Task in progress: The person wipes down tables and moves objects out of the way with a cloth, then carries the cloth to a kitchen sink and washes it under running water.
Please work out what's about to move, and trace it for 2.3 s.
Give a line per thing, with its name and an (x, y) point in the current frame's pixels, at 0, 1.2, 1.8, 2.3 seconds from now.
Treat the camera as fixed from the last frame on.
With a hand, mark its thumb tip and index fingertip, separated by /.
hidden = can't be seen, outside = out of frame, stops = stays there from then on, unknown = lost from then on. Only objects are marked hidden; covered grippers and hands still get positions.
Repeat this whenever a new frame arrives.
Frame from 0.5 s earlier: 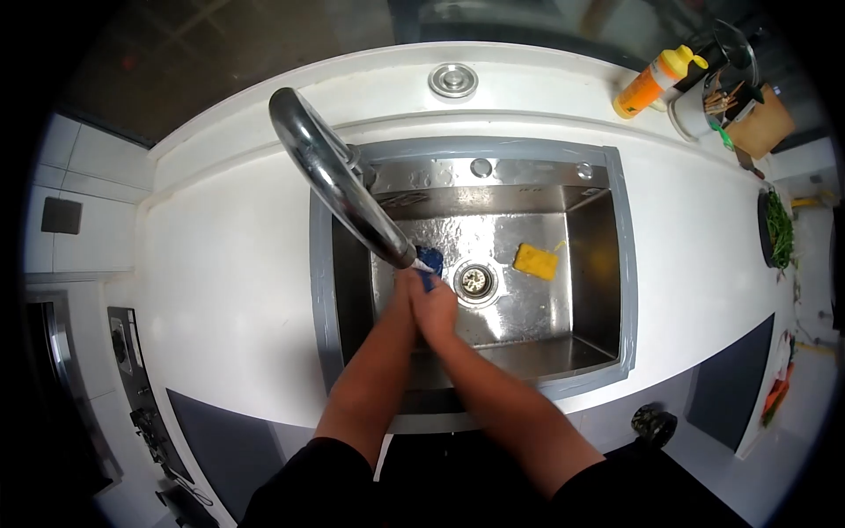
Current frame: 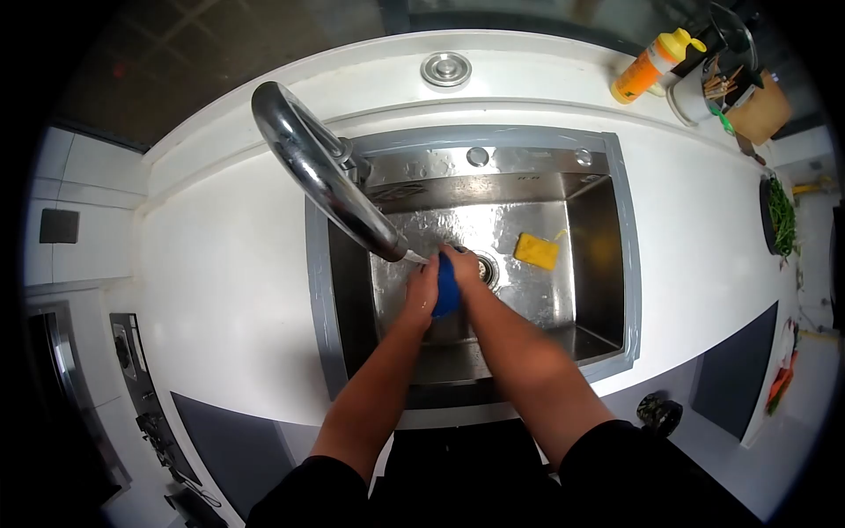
blue cloth: (445, 284) (435, 269) (426, 270) (421, 254)
left hand: (422, 253)/(432, 263) (418, 234)/(429, 242) (389, 247)/(413, 246) (404, 244)/(418, 247)
right hand: (442, 242)/(440, 252) (437, 235)/(440, 256) (434, 248)/(436, 237) (408, 263)/(421, 261)

